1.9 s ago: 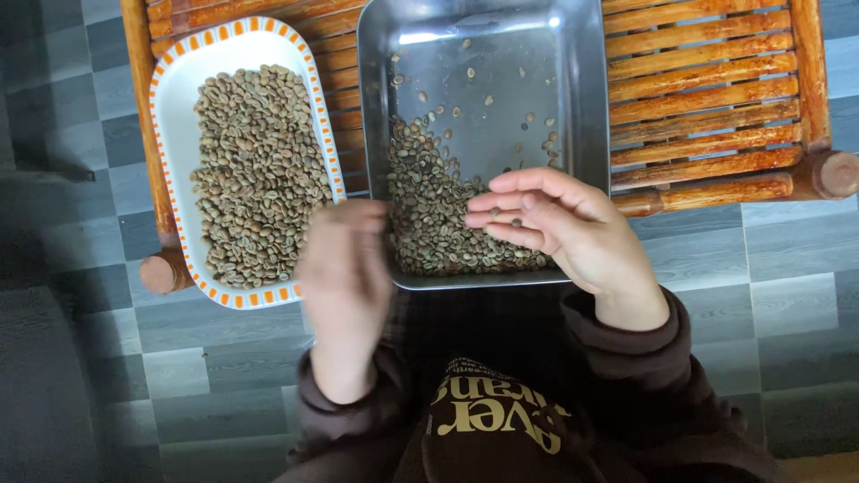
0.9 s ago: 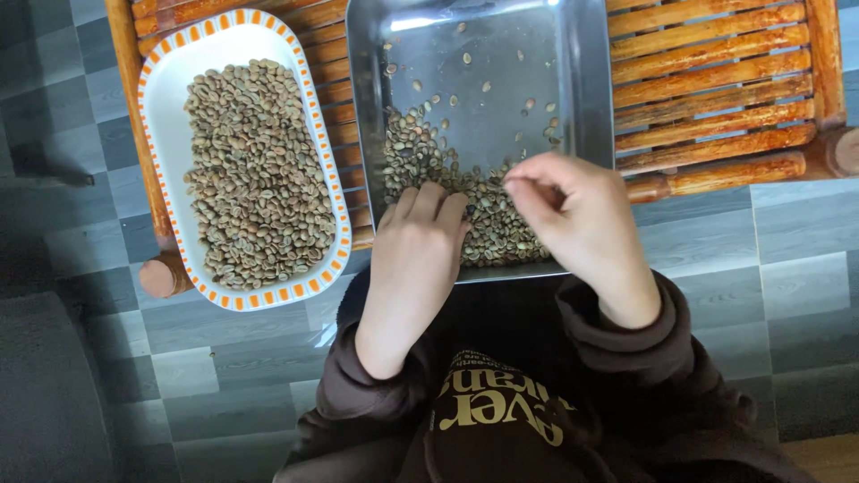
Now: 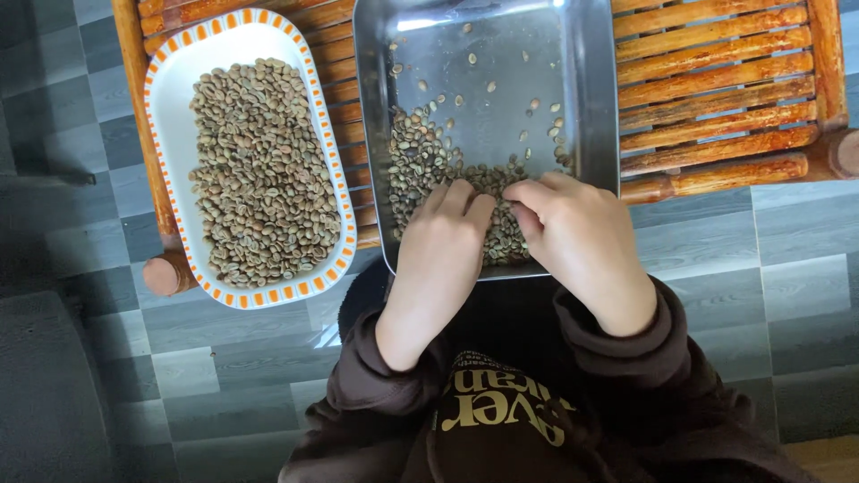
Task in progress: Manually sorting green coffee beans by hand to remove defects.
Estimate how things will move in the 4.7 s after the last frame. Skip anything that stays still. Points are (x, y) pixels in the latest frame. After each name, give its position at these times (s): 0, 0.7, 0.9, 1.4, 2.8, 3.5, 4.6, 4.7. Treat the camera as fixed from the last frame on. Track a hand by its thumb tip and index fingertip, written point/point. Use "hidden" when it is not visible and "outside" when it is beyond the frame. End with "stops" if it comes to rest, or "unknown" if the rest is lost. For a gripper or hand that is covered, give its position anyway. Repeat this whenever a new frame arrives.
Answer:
pile of green coffee beans: (483, 188) (464, 204) (459, 205) (453, 203) (477, 179) (449, 205) stops
left hand: (481, 218)/(489, 208) (425, 199)/(440, 194) (399, 206)/(424, 188) (405, 214)/(432, 195) (474, 198)/(461, 197) (404, 197)/(446, 175) (320, 196)/(319, 188) (422, 212)/(419, 194)
right hand: (524, 210)/(514, 202) (507, 214)/(494, 210) (499, 216)/(492, 209) (493, 215)/(484, 206) (504, 225)/(501, 213) (521, 190)/(521, 190) (528, 238)/(496, 225) (548, 224)/(513, 205)

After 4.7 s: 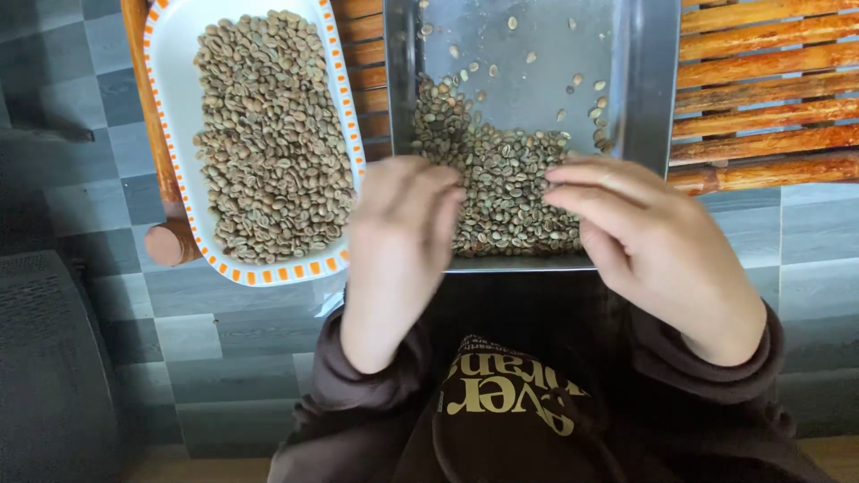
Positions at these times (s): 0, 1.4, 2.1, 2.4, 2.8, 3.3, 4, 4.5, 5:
pile of green coffee beans: (497, 190) (522, 180) (472, 189) (475, 190) (515, 186) (499, 170) (498, 162) (506, 191) (503, 206)
left hand: (451, 196)/(450, 176) (492, 200)/(493, 189) (325, 188)/(327, 174) (396, 189)/(412, 167) (477, 199)/(479, 192) (477, 191)/(479, 170) (312, 187)/(296, 178) (452, 201)/(459, 173) (431, 206)/(435, 189)
right hand: (584, 217)/(549, 194) (573, 191)/(567, 193) (515, 181)/(508, 182) (524, 172)/(520, 176) (568, 188)/(552, 176) (532, 208)/(516, 197) (472, 218)/(474, 218) (544, 198)/(553, 195) (570, 99)/(570, 86)

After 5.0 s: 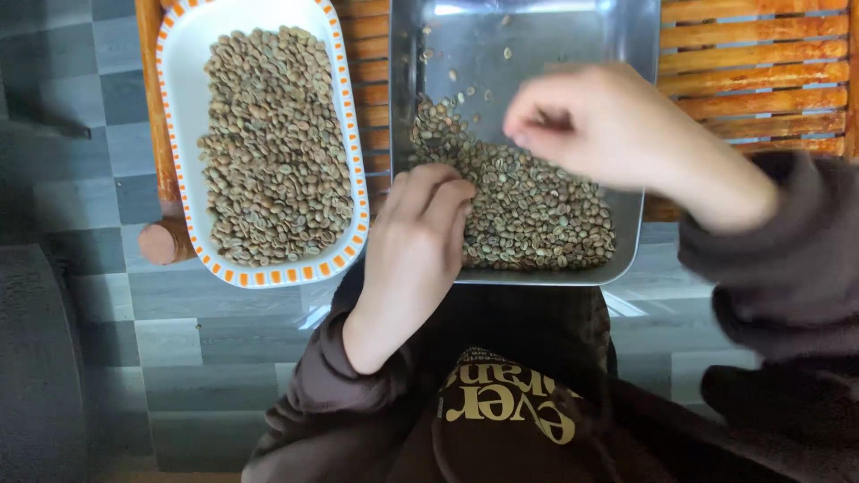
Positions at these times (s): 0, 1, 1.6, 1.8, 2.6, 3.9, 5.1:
left hand: (434, 208)/(439, 191) (325, 216)/(323, 215) (378, 248)/(366, 242) (420, 282)/(410, 268) (433, 233)/(424, 220) (459, 210)/(483, 178) (504, 206)/(507, 195)
right hand: (570, 112)/(571, 100) (489, 136)/(483, 140) (384, 87)/(325, 73) (494, 82)/(472, 48) (612, 207)/(560, 197) (564, 197)/(558, 201) (563, 200)/(555, 194)

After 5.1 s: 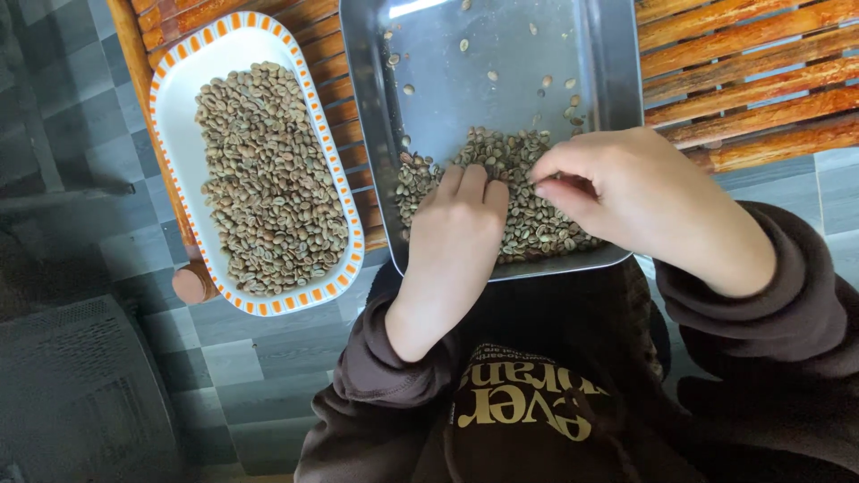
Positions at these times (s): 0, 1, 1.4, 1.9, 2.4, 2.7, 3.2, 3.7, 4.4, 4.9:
pile of green coffee beans: (513, 199) (482, 204) (491, 204) (454, 213) (448, 228) (445, 216) (469, 206) (466, 201) (493, 215) (493, 215)
left hand: (491, 208)/(491, 197) (443, 209)/(437, 199) (449, 211)/(451, 204) (389, 222)/(382, 215) (337, 218)/(338, 209) (367, 217)/(378, 206) (433, 244)/(438, 220) (432, 241)/(442, 218) (451, 220)/(456, 209) (415, 238)/(419, 219)
right hand: (550, 191)/(540, 187) (524, 197)/(527, 200) (526, 192)/(518, 186) (484, 198)/(474, 198) (443, 213)/(435, 208) (468, 206)/(461, 212) (493, 193)/(486, 197) (498, 207)/(504, 213) (539, 149)/(525, 156) (396, 162)/(386, 148)

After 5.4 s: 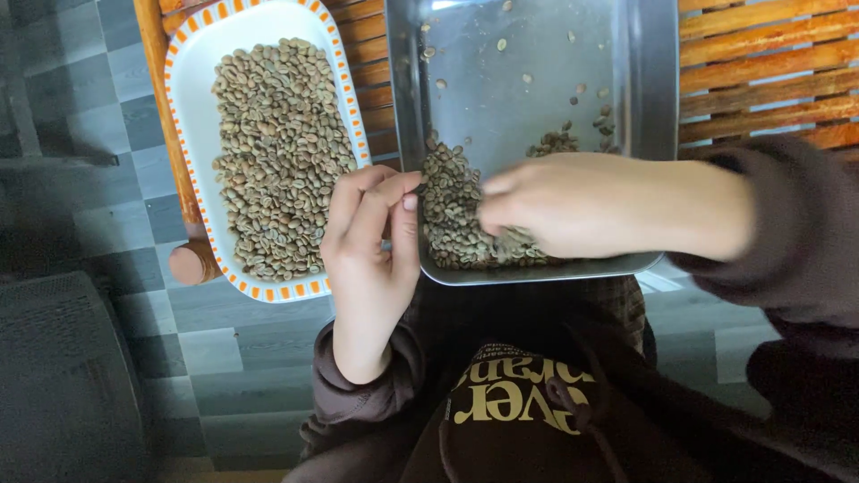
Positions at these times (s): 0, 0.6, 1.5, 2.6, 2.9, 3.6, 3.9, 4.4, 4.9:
pile of green coffee beans: (470, 221) (556, 190) (528, 208) (527, 201) (549, 192) (536, 190) (537, 182) (531, 198) (533, 202)
left hand: (407, 190)/(424, 173) (556, 233)/(553, 202) (479, 196)/(498, 187) (506, 211)/(517, 204) (534, 250)/(536, 230) (503, 202)/(505, 193) (522, 228)/(521, 210) (495, 213)/(496, 208) (512, 216)/(506, 196)
right hand: (544, 212)/(502, 220) (596, 216)/(601, 207) (574, 191)/(573, 185) (550, 230)/(556, 233) (596, 196)/(598, 190) (560, 235)/(560, 230) (563, 214)/(570, 217) (562, 207)/(561, 205) (553, 199)/(546, 201)

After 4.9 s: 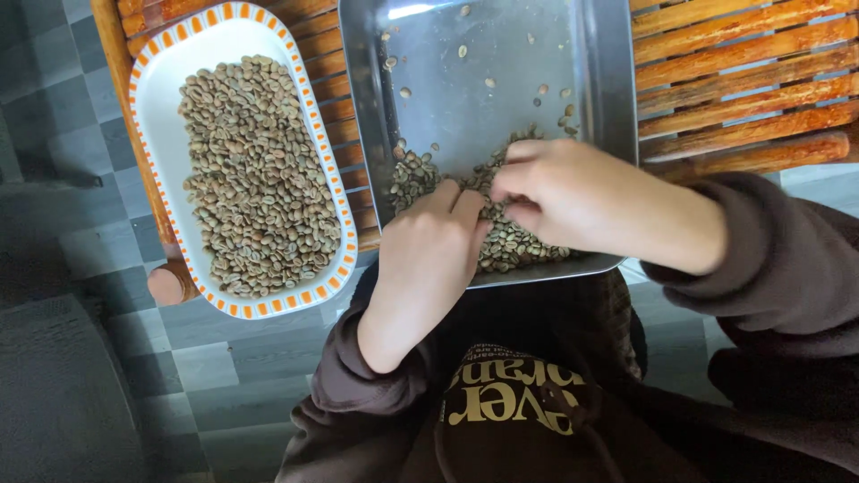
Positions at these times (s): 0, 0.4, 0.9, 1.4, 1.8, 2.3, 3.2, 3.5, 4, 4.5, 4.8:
pile of green coffee beans: (497, 212) (488, 211) (478, 224) (478, 224) (477, 239) (426, 217) (426, 217) (465, 193) (470, 177) (448, 200) (448, 200)
left hand: (478, 225)/(471, 206) (456, 227)/(455, 220) (367, 254)/(362, 255) (315, 285)/(313, 284) (413, 297)/(423, 294) (432, 303)/(421, 292) (386, 245)/(401, 216) (455, 252)/(451, 244) (434, 229)/(431, 227) (292, 224)/(294, 214) (398, 247)/(405, 236)
right hand: (519, 206)/(512, 209) (520, 199)/(524, 205) (434, 150)/(428, 163) (410, 119)/(395, 122) (406, 203)/(404, 210) (550, 259)/(536, 257) (492, 199)/(488, 200) (548, 215)/(533, 206) (500, 243)/(483, 229) (500, 231)/(499, 221) (511, 211)/(503, 197)

